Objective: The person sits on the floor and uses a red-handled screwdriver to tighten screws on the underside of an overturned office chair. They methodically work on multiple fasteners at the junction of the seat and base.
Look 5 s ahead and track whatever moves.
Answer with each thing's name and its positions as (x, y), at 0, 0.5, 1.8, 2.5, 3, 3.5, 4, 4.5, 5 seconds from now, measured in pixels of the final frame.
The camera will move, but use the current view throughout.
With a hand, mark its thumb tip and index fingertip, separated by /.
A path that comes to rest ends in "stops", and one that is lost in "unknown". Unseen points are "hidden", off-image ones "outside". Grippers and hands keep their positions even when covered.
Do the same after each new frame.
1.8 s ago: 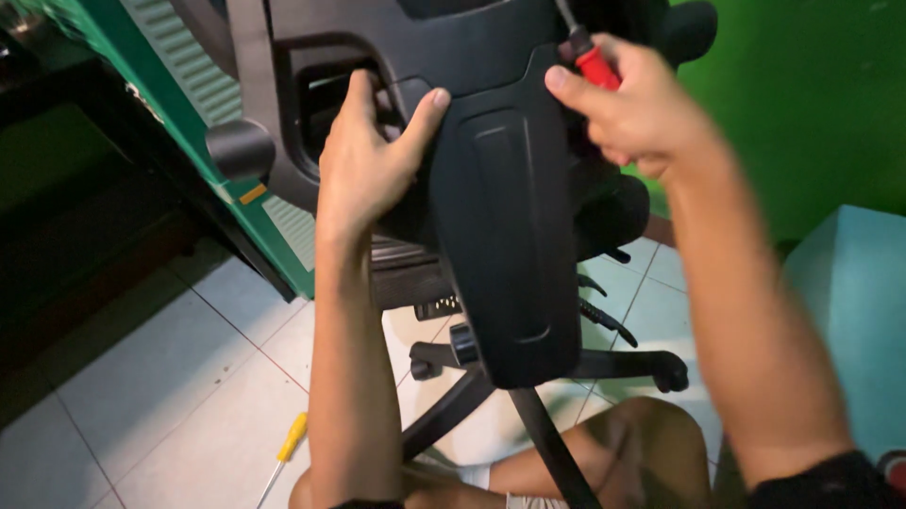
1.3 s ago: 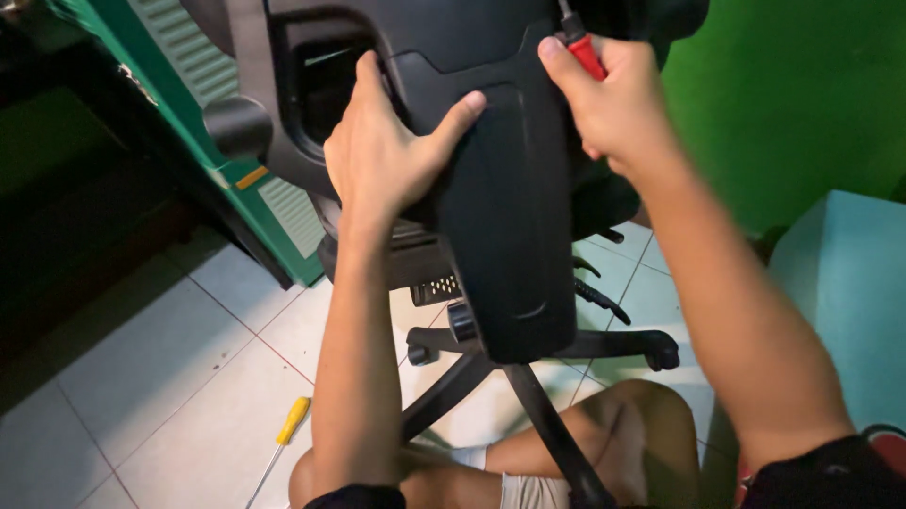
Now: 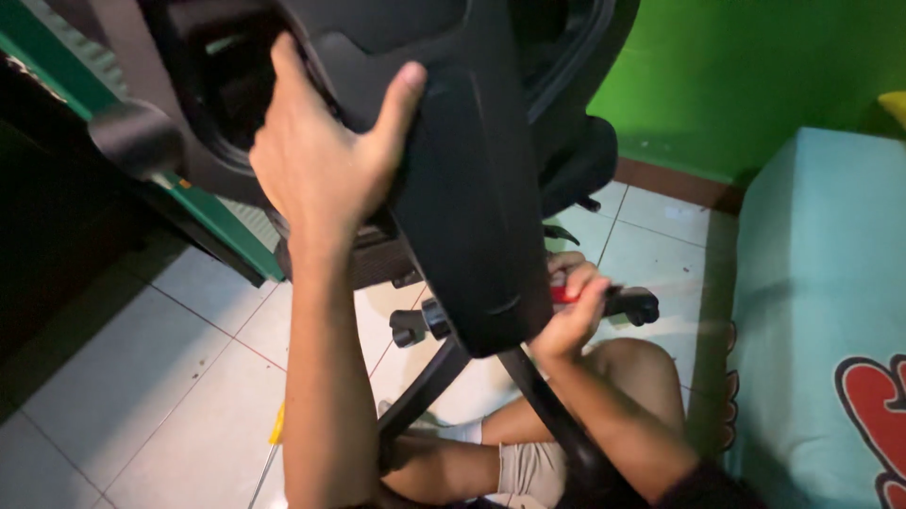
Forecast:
red-handled screwdriver: (583, 293) (605, 292) (545, 267) (550, 264) (550, 260) (548, 252) (538, 253) (549, 246) (545, 251)
black office chair: (446, 156) (426, 149) (400, 207) (403, 210) (394, 208) (401, 206) (397, 211) (388, 206) (388, 210)
left hand: (413, 70)/(281, 25) (480, 255)/(359, 214) (432, 297)/(409, 264) (437, 298)/(414, 264) (432, 300)/(390, 260) (422, 296)/(386, 258) (427, 297)/(387, 262) stops
right hand: (621, 278)/(581, 292) (585, 265)/(562, 283) (550, 278)/(551, 264) (547, 276)/(564, 263) (543, 274)/(567, 262) (551, 268)/(562, 256) (533, 272)/(547, 264) (548, 258)/(556, 250) (546, 257)/(540, 261)

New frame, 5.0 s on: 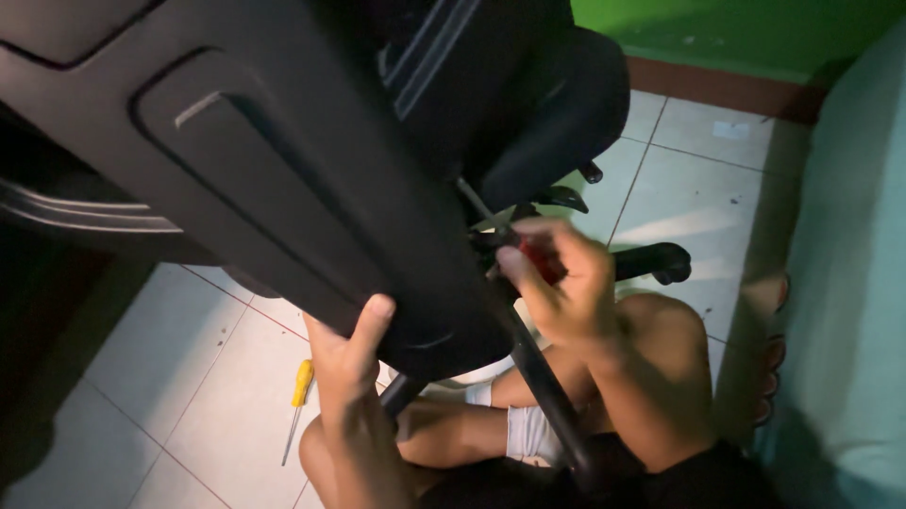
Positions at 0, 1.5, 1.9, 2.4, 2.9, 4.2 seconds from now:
red-handled screwdriver: (515, 240) (513, 197) (515, 200) (512, 198) (530, 199) hidden
black office chair: (319, 191) (340, 190) (342, 197) (366, 198) (366, 203) (271, 197)
left hand: (381, 301)/(333, 253) (381, 303)/(369, 264) (386, 307)/(375, 267) (398, 308)/(391, 279) (399, 317)/(368, 266) (534, 29)/(563, 12)
right hand: (514, 252)/(512, 250) (476, 234)/(480, 208) (481, 238)/(462, 198) (497, 207)/(440, 206) (507, 204)/(469, 225) (516, 204)/(486, 207)

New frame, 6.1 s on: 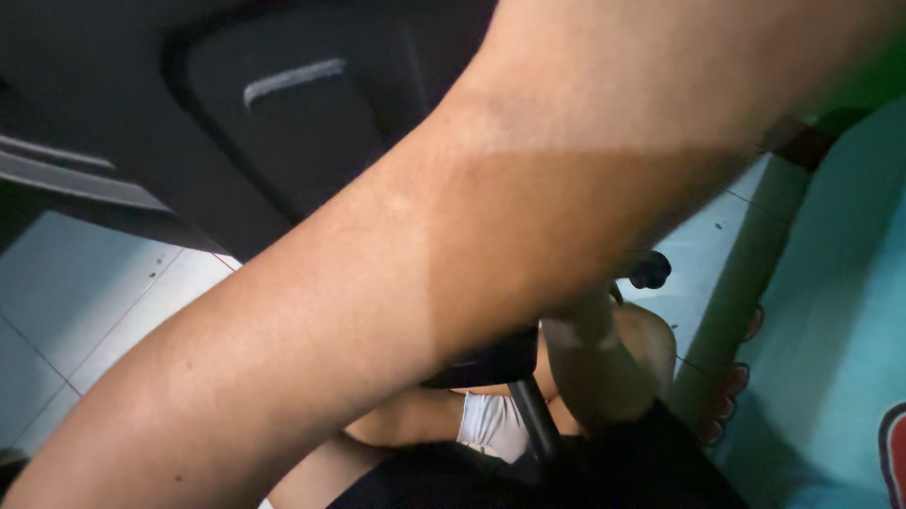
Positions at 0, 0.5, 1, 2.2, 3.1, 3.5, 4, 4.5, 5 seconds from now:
red-handled screwdriver: hidden hidden hidden hidden (554, 172) (549, 184) (558, 191) (556, 176) (576, 242)
black office chair: (333, 127) (370, 129) (350, 153) (312, 190) (371, 146) (370, 152) (394, 147) (397, 126) (393, 145)
right hand: (562, 195)/(540, 189) (553, 198)/(535, 193) (544, 191)/(531, 187) (532, 189)/(528, 187) (513, 173)/(509, 161) (512, 180)/(509, 155) (518, 187)/(481, 164) (547, 197)/(517, 139) (520, 276)/(526, 154)

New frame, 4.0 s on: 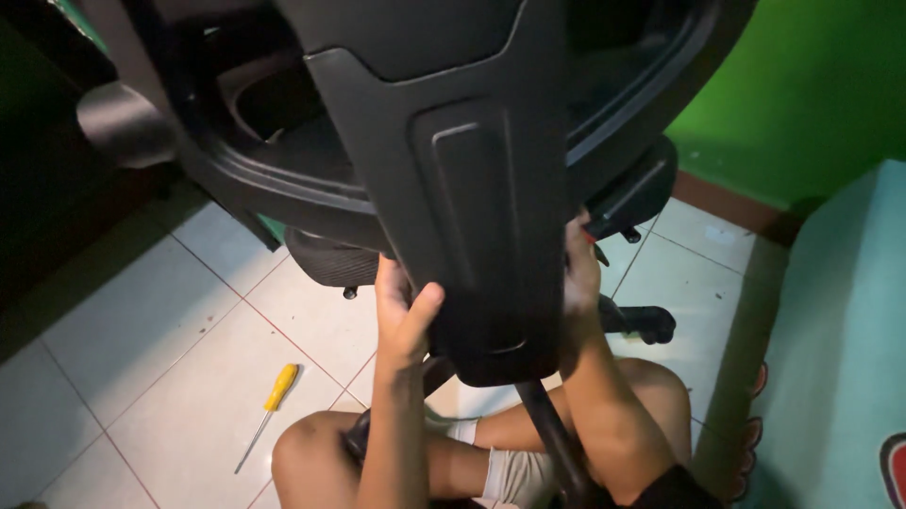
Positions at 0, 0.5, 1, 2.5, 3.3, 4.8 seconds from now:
red-handled screwdriver: (596, 229) (591, 224) (614, 261) (533, 281) (514, 283) (526, 294)
black office chair: (474, 198) (472, 185) (483, 192) (465, 179) (415, 187) (455, 227)
left hand: (435, 290)/(414, 224) (448, 280)/(416, 234) (468, 295)/(388, 221) (437, 276)/(401, 241) (481, 300)/(400, 275) (475, 269)/(371, 268)
right hand: (565, 227)/(537, 211) (584, 239)/(559, 197) (574, 285)/(571, 203) (500, 288)/(513, 253) (490, 289)/(496, 280) (526, 298)/(519, 284)

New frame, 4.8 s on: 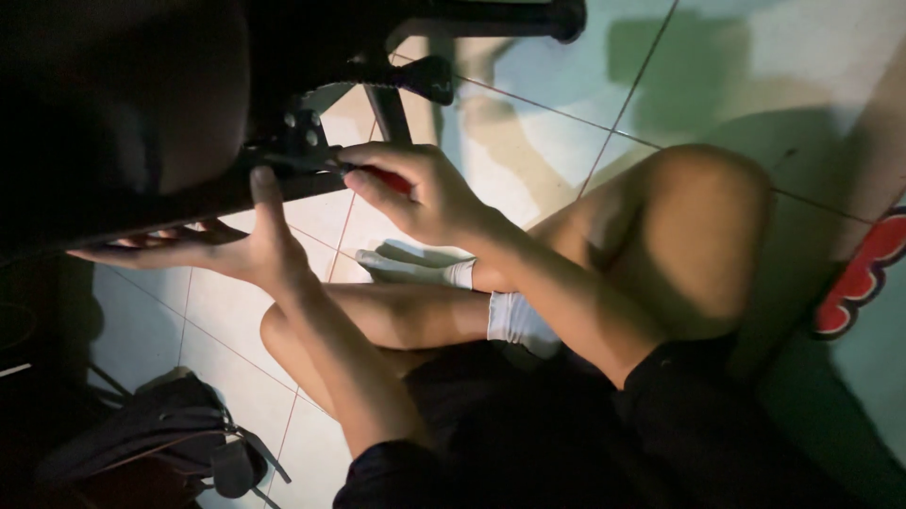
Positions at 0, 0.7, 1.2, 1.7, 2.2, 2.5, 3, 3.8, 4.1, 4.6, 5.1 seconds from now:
red-handled screwdriver: (354, 171) (359, 166) (366, 153) (357, 155) (359, 156) (375, 135) (387, 157) (390, 145) (390, 137) (386, 130) (382, 126)
black office chair: (184, 113) (209, 126) (215, 138) (200, 138) (187, 141) (141, 120) (164, 101) (147, 101) (155, 106) (137, 111) (147, 97)
left hand: (256, 166)/(81, 246) (289, 160)/(115, 213) (299, 156)/(120, 236) (291, 168)/(125, 252) (294, 155)/(117, 252) (297, 160)/(108, 262) (288, 167)/(106, 232) (297, 166)/(125, 244) (300, 164)/(125, 246) (287, 166)/(118, 251) (268, 217)/(168, 244)
right hand: (351, 180)/(339, 158) (353, 180)/(340, 148) (371, 161)/(352, 144) (354, 176)/(348, 140) (361, 168)/(354, 147) (361, 151)/(367, 128) (381, 173)/(386, 143) (398, 144)/(388, 151) (388, 160)/(390, 139) (392, 143)/(394, 131) (393, 146)/(392, 126)

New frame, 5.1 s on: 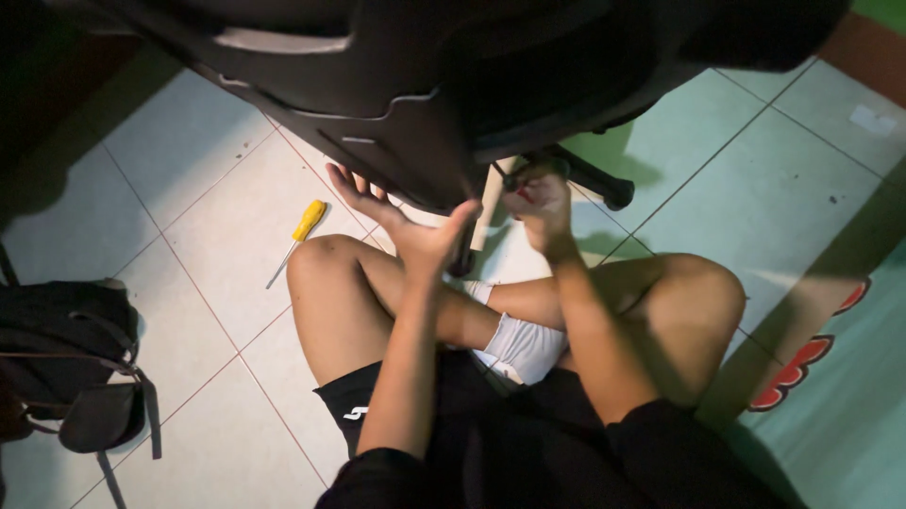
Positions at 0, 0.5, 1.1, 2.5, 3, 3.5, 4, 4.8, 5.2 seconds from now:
red-handled screwdriver: (511, 182) (496, 207) (504, 199) (523, 196) (524, 187) (531, 189) (527, 196) (534, 198) (521, 189)
black office chair: (425, 88) (430, 100) (409, 108) (459, 103) (451, 100) (454, 111) (453, 117) (455, 118) (444, 120)
left hand: (452, 204)/(335, 179) (380, 203)/(400, 174) (407, 142)/(205, 69) (453, 132)/(260, 84) (435, 138)/(230, 94) (440, 140)/(232, 98) (441, 135)/(235, 97) (427, 141)/(236, 105) (510, 210)/(338, 197)
right hand: (513, 199)/(515, 186) (491, 214)/(496, 194) (488, 206)/(491, 191) (527, 202)/(518, 209) (528, 199)/(524, 194) (526, 200)/(525, 196) (518, 210)/(515, 199) (544, 210)/(531, 199) (527, 201)/(519, 199)

